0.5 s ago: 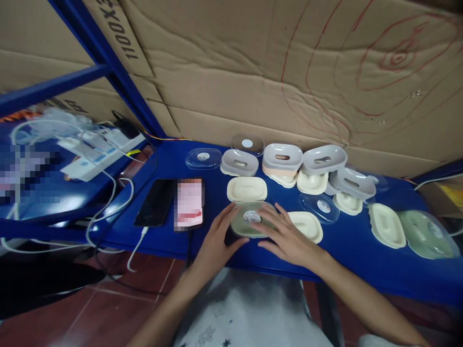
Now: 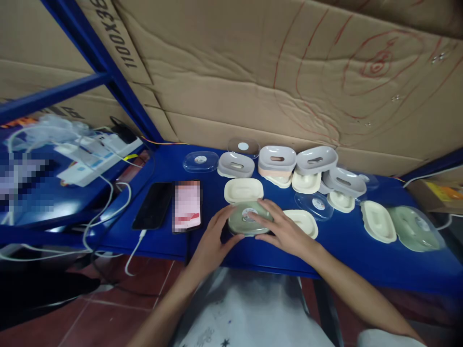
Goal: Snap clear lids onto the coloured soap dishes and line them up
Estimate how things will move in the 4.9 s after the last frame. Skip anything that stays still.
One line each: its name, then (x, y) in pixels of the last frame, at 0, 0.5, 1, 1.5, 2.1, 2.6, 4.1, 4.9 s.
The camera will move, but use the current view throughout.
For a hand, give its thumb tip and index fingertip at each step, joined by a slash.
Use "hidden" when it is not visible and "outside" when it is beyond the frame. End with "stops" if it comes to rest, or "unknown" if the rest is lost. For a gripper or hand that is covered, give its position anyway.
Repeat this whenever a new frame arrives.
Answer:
green soap dish with clear lid: (250, 219) (369, 215) (370, 234) (448, 233) (423, 219) stops
cream soap dish base: (300, 224) (300, 224) (300, 224) (300, 224) (294, 229) (269, 228) (263, 237) hidden
grey slotted soap dish: (236, 164) (236, 164) (236, 164) (236, 164) (236, 164) (236, 164) (262, 223) (269, 231)
clear lid with round sticker: (314, 204) (314, 204) (314, 204) (314, 204) (314, 204) (314, 204) (303, 203) (268, 226)
left hand: (241, 233)/(237, 208) (269, 263)/(279, 236) (274, 263)/(286, 241) (272, 265)/(282, 246) (280, 259)/(290, 243) (253, 242)/(258, 239) (251, 239)/(258, 228) (254, 248)/(257, 219)
right hand: (259, 237)/(248, 215) (352, 238)/(378, 220) (368, 248)/(392, 236) (439, 227)/(456, 229) (373, 233)/(369, 221) (305, 218)/(299, 202) (302, 216)/(306, 199) (275, 248)/(271, 225)

